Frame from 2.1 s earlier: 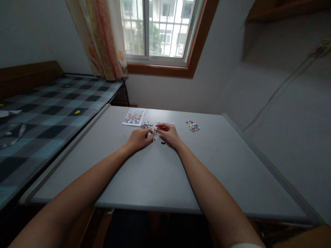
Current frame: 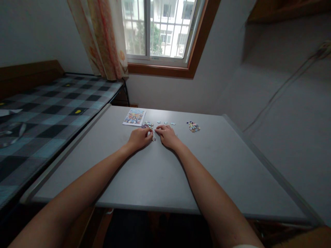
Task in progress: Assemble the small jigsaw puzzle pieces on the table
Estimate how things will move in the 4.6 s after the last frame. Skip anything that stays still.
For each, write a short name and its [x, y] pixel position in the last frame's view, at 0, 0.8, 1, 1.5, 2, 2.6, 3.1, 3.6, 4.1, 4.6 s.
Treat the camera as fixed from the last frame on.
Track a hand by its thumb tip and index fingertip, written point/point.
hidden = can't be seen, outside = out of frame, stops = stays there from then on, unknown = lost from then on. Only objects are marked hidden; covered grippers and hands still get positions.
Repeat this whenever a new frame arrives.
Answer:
pale blue and white jigsaw piece: [157, 135] [157, 135] [157, 135] [157, 135] [157, 135] [158, 132] [163, 139] stops
left hand: [152, 133]/[151, 134] [153, 140]/[154, 139] [152, 140]/[155, 138] [155, 139]/[151, 138] [151, 141]/[155, 135] [153, 142]/[154, 136] [151, 141]/[155, 136] stops
right hand: [159, 133]/[153, 132] [160, 132]/[154, 131] [161, 132]/[155, 130] [162, 132]/[155, 131] [163, 132]/[156, 131] [162, 131]/[156, 130] [166, 137]/[161, 136] stops

